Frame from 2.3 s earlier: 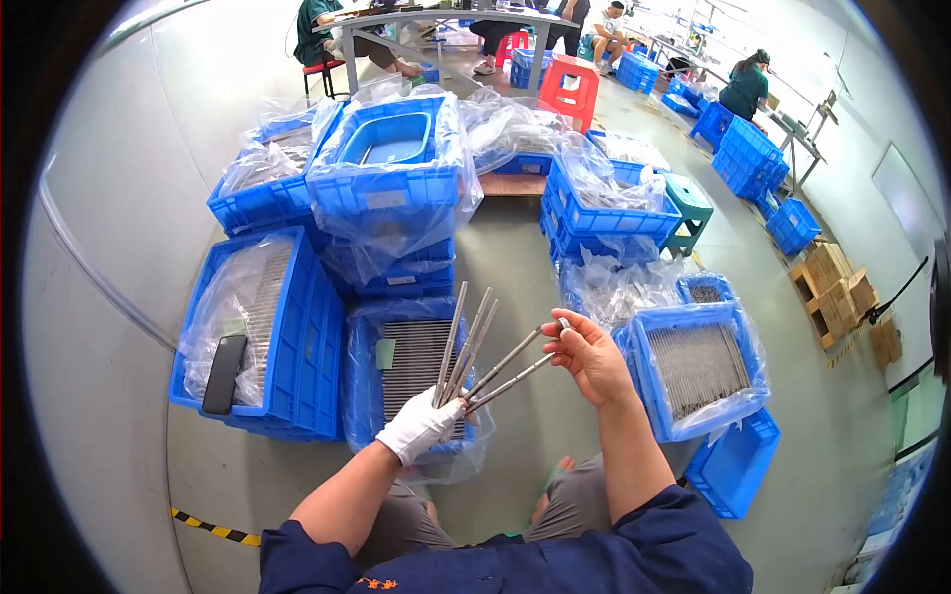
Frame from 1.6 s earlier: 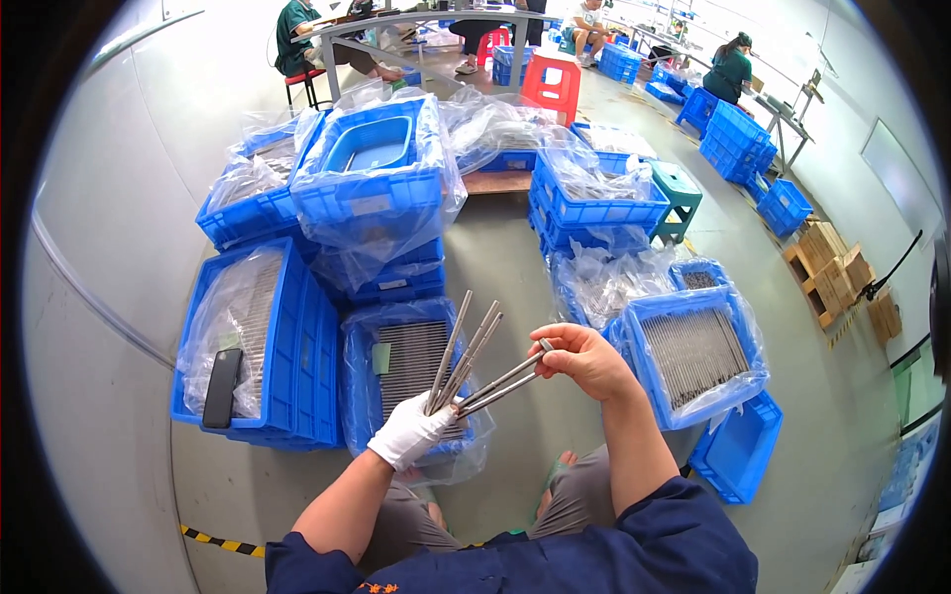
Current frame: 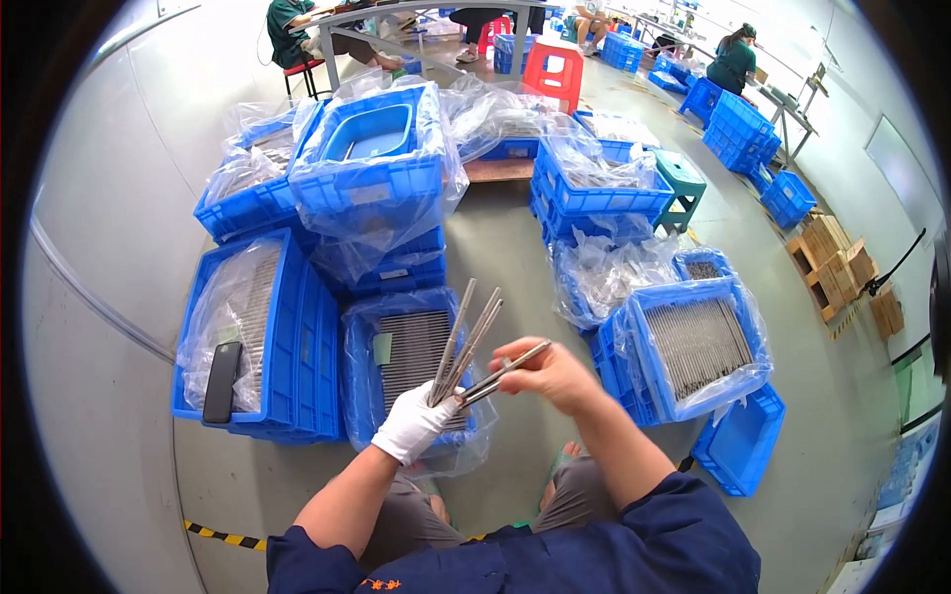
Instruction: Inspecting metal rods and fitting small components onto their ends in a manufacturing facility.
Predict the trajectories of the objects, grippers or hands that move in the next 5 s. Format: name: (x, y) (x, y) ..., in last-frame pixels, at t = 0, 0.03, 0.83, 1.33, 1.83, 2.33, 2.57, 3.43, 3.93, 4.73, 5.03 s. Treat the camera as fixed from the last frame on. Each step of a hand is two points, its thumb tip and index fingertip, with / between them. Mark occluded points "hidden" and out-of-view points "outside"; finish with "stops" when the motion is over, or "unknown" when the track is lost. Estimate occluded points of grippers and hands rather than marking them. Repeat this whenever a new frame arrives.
bunch of steel rods: (464, 365) (464, 366) (448, 357) (484, 398) (485, 401) (478, 399) (482, 396) (482, 403) (483, 398) (482, 390) (478, 398)
small metal ring gauge: (505, 367) (497, 370) (599, 298) (551, 333) (509, 380) (536, 353) (546, 333) (569, 327) (550, 332) (495, 369) (565, 314)
left hand: (456, 399)/(457, 396) (457, 398)/(458, 395) (441, 386)/(442, 395) (473, 416)/(475, 434) (473, 416)/(477, 430) (470, 416)/(471, 428) (470, 413)/(469, 431) (469, 423)/(470, 436) (464, 418)/(461, 420) (464, 410)/(453, 413) (466, 414)/(458, 419)
right hand: (514, 367)/(506, 344) (502, 375)/(494, 351) (583, 309)/(572, 296) (558, 336)/(537, 322) (516, 391)/(503, 368) (532, 358)/(520, 342) (548, 336)/(535, 326) (578, 328)/(565, 314) (553, 337)/(536, 324) (500, 375)/(492, 358) (561, 323)/(548, 307)

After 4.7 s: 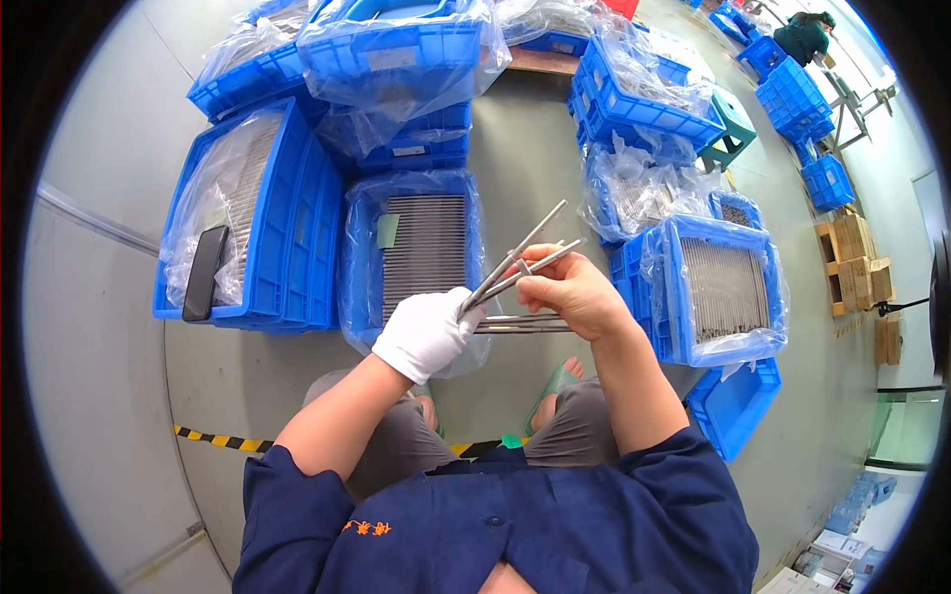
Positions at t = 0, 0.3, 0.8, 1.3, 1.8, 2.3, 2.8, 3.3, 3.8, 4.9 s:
bunch of steel rods: (502, 290) (497, 298) (526, 353) (528, 349) (474, 275) (492, 319) (546, 271) (499, 251) (464, 251) (471, 254)
small metal ring gauge: (523, 269) (613, 221) (605, 245) (541, 290) (541, 276) (542, 262) (542, 250) (554, 268) hidden (573, 227)
left hand: (479, 310)/(465, 313) (481, 317)/(470, 320) (505, 362)/(485, 383) (503, 352)/(487, 382) (494, 313)/(500, 333) (474, 297)/(492, 316) (477, 272)/(512, 292) (496, 296)/(512, 306) (474, 286)/(481, 291) (484, 296)/(489, 294)
right hand: (529, 277)/(521, 254) (609, 231)/(595, 209) (613, 256)/(588, 227) (554, 300)/(533, 270) (563, 254)/(555, 237) (489, 301)/(491, 297) (531, 250)/(527, 258) (546, 236)/(532, 236) (528, 284)/(508, 266) (565, 240)/(565, 211)

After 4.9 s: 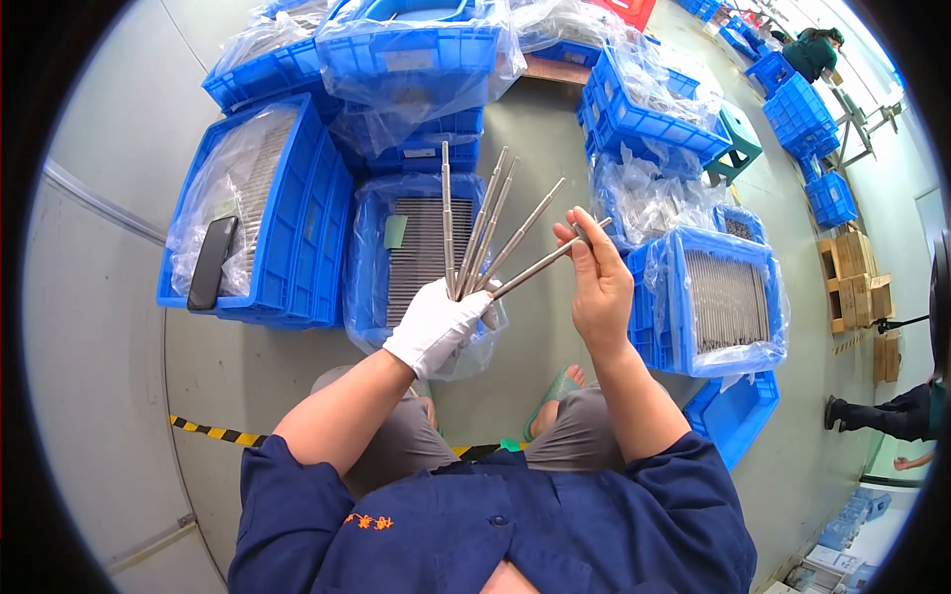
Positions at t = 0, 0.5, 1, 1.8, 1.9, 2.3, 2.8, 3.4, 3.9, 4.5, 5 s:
bunch of steel rods: (478, 257) (483, 251) (484, 255) (499, 282) (496, 282) (496, 283) (514, 317) (512, 317) (510, 311) (503, 303) (519, 360)
small metal ring gauge: (580, 233) (589, 250) (553, 259) (621, 245) (611, 252) (551, 282) (604, 244) (546, 298) (607, 247) (534, 275) (595, 233)
left hand: (490, 298)/(494, 296) (485, 290)/(481, 302) (489, 294)/(484, 309) (490, 318)/(492, 332) (489, 320)/(491, 334) (494, 317)/(489, 335) (498, 338)/(489, 360) (497, 336)/(498, 348) (494, 334)/(490, 337) (493, 317)/(481, 323) (507, 376)/(497, 388)
right hand: (571, 246)/(572, 218) (590, 269)/(587, 213) (557, 269)/(547, 239) (622, 256)/(602, 227) (610, 267)/(593, 235) (551, 302)/(543, 269) (611, 252)/(593, 229) (553, 311)/(545, 282) (608, 253)/(595, 232) (536, 284)/(528, 263) (602, 239)/(581, 218)

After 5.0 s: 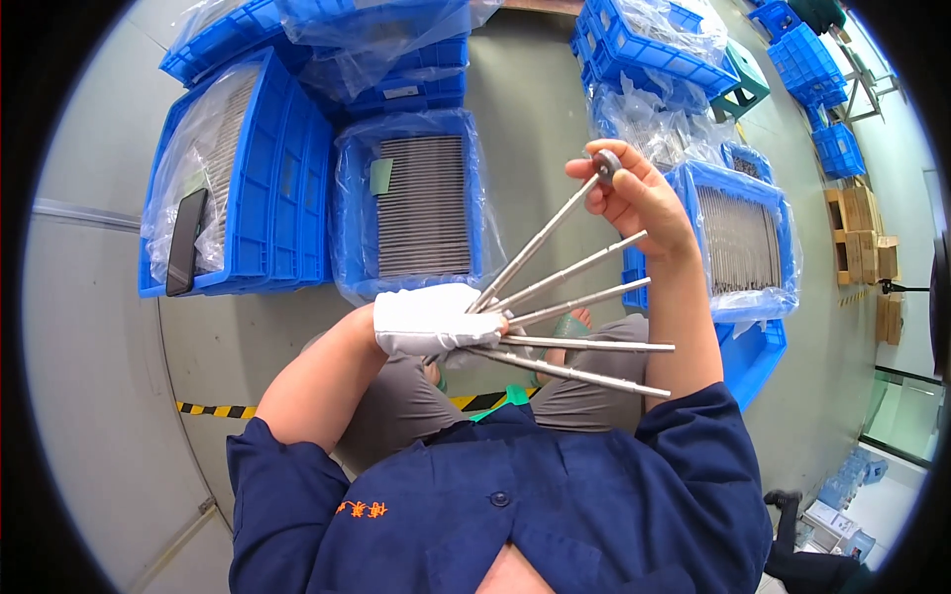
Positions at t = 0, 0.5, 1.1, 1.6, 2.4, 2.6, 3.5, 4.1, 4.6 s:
bunch of steel rods: (523, 312) (525, 324) (525, 325) (527, 315) (529, 313) (530, 297) (348, 205) (417, 240) (431, 237)
small metal ring gauge: (605, 166) (586, 212) (561, 241) (547, 239) (630, 164) (641, 153) (676, 202) (652, 203) (662, 217)
left hand: (511, 331)/(500, 343) (510, 343)/(496, 356) (512, 344)/(509, 358) (516, 336)/(527, 350) (509, 337)/(521, 367) (504, 341)/(524, 359) (326, 227)/(321, 227) (388, 240)/(390, 238) (433, 246)/(431, 214)
right hand: (614, 174)/(588, 150) (597, 232)/(570, 194) (568, 266)/(541, 228) (553, 260)/(525, 225) (637, 170)/(616, 156) (657, 154)/(638, 143) (691, 198)/(668, 180) (662, 199)/(646, 192) (668, 211)/(655, 206)

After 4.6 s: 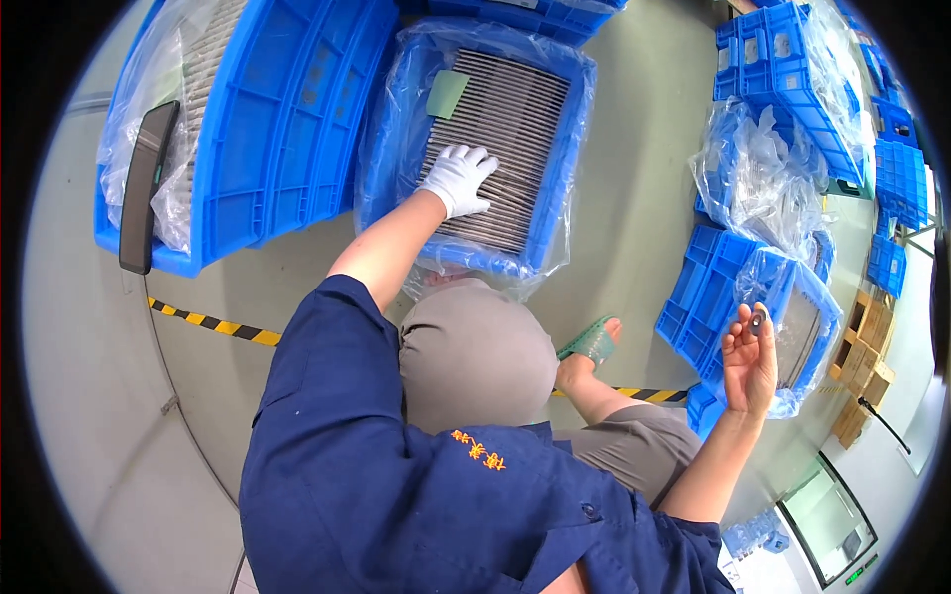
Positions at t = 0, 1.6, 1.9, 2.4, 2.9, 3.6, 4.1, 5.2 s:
small metal ring gauge: (756, 321) (737, 436) (754, 435) (753, 427) hidden hidden hidden hidden
bunch of steel rods: hidden (797, 352) (797, 352) (790, 350) (791, 345) (827, 345) (753, 415) (609, 448)
left hand: (483, 200)/(491, 161) (796, 323)/(816, 325) (797, 326)/(805, 335) (797, 323)/(798, 327) (796, 320)/(795, 321) (813, 342)/(802, 335) (742, 443)/(725, 424) (620, 438)/(610, 437)
right hand: (766, 322)/(755, 302) (728, 450)/(743, 427) (747, 443)/(760, 428) (749, 431)/(760, 418) (783, 386)/(782, 382) (795, 391)/(794, 389) (812, 370)/(808, 355) (651, 358)/(597, 330)

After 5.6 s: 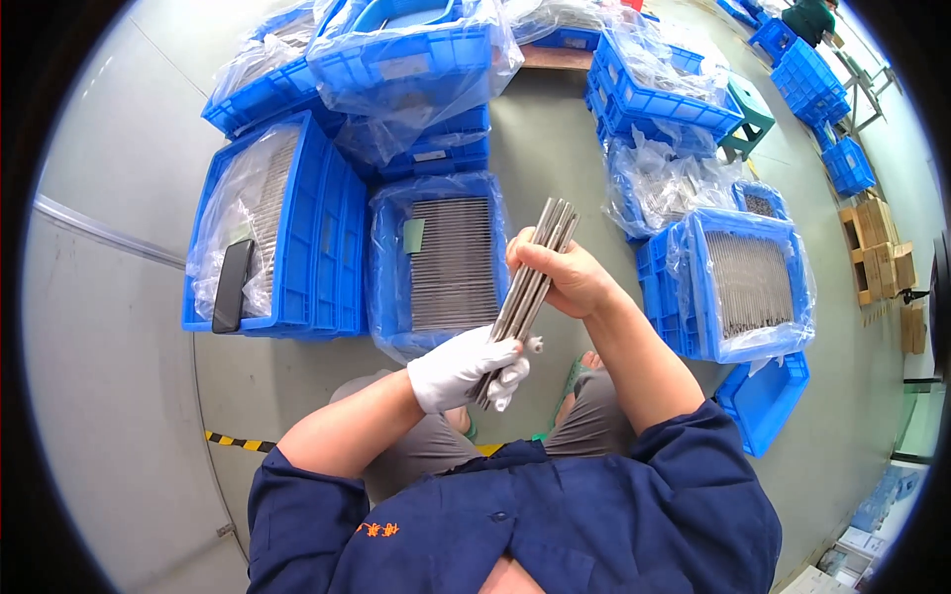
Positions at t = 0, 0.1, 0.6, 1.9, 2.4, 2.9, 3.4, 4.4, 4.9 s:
small metal ring gauge: hidden hidden hidden hidden hidden (564, 264) (571, 249) (586, 214) (585, 215)
bunch of steel rods: (523, 300) (515, 302) (511, 277) (501, 295) (530, 413) (497, 272) (474, 261) (482, 271) (478, 272)
left hand: (517, 344)/(536, 348) (522, 343)/(534, 345) (520, 312)/(518, 310) (524, 332)/(523, 345) (543, 439)/(555, 445) (508, 314)/(515, 319) (486, 296)/(490, 298) (492, 305)/(493, 306) (487, 305)/(489, 302)
right hand: (520, 247)/(509, 256) (517, 250)/(504, 244) (527, 237)/(529, 239) (501, 269)/(487, 264) (512, 382)/(517, 393) (559, 226)/(543, 240) (548, 275)/(525, 256) (586, 217)/(577, 194) (583, 221)/(577, 193)

